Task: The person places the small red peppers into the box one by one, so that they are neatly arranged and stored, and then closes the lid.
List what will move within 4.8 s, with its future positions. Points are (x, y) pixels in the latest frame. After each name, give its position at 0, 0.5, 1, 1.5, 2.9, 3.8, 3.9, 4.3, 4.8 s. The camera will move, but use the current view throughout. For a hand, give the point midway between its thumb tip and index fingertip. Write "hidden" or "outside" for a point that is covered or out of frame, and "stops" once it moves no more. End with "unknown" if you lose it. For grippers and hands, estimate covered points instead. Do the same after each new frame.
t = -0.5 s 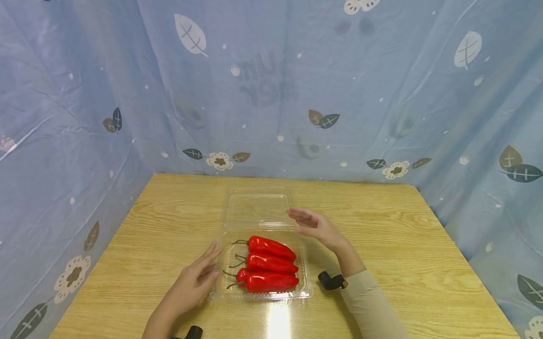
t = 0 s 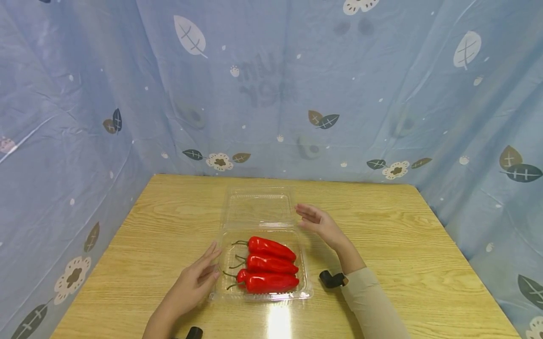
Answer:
clear plastic hinged box lid: (259, 205) (259, 205) (259, 205) (259, 205) (259, 203) (260, 194) stops
right hand: (300, 215) (301, 212) (300, 211) (297, 211) (296, 207) (299, 202) (299, 202) (301, 203) (303, 206)

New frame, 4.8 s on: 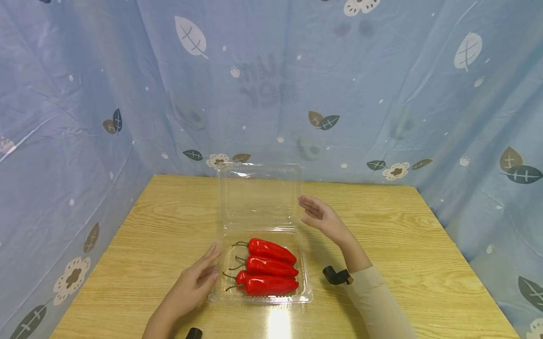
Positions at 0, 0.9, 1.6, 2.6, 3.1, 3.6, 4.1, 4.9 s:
clear plastic hinged box lid: (260, 194) (259, 196) (260, 200) (261, 218) (261, 240) (260, 257) (260, 261) (259, 265)
left hand: (220, 264) (221, 265) (221, 264) (220, 264) (220, 269) (219, 262) (211, 257) (214, 260)
right hand: (303, 207) (307, 216) (310, 225) (314, 243) (314, 249) (312, 256) (309, 262) (307, 267)

